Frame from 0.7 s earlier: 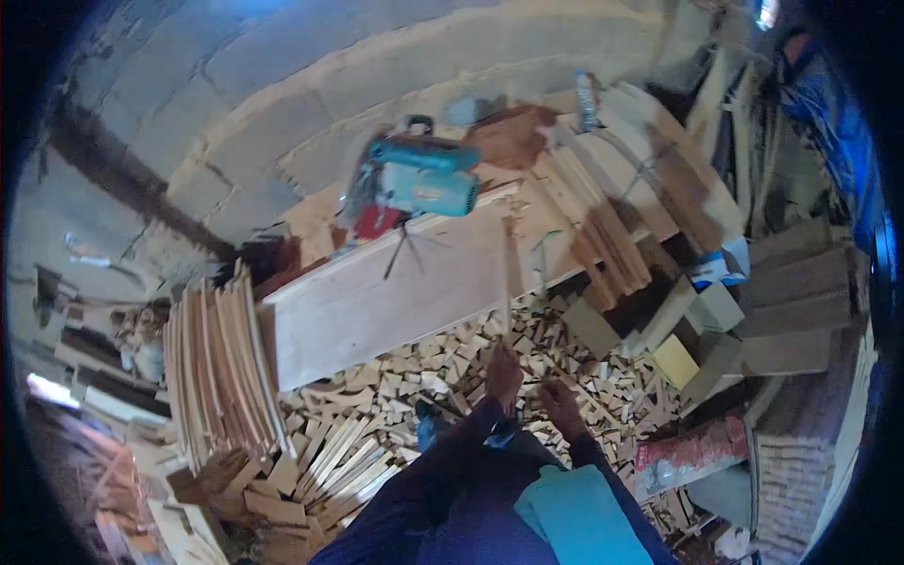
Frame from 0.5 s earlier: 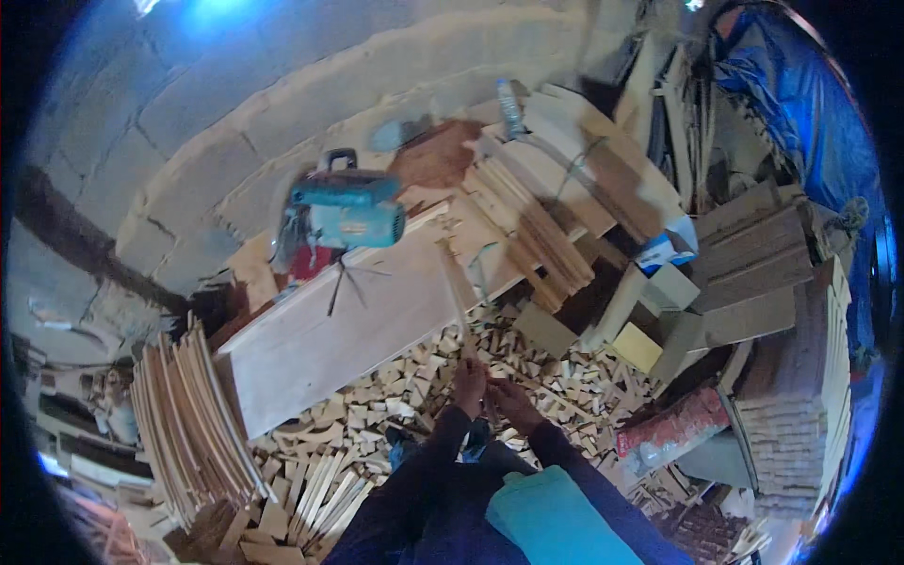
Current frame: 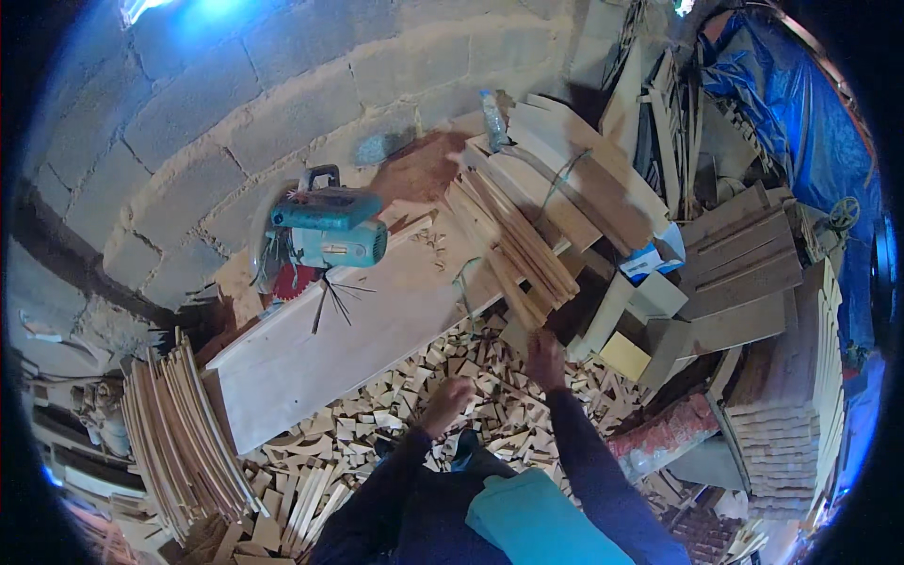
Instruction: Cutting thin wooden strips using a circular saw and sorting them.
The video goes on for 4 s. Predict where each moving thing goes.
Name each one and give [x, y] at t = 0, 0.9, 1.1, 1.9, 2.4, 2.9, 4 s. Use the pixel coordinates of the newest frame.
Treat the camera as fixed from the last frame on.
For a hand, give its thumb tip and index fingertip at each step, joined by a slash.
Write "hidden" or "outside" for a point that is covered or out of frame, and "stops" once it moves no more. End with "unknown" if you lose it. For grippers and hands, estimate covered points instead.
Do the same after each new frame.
thin wooden strip: [514, 291] [502, 238] hidden hidden hidden hidden hidden
small bunch of long wooden strips: hidden hidden hidden [145, 443] [145, 443] [147, 439] [277, 434]
left hand: [471, 392]/[471, 386] [372, 480]/[375, 480] [363, 480]/[364, 479] [181, 454]/[175, 452] [176, 460]/[167, 458] [170, 471]/[167, 469] [315, 508]/[311, 506]
right hand: [529, 340]/[532, 333] [521, 286]/[529, 267] [554, 291]/[562, 277] [427, 429]/[428, 424] [409, 434]/[412, 430] [334, 442]/[335, 438] [291, 416]/[291, 415]

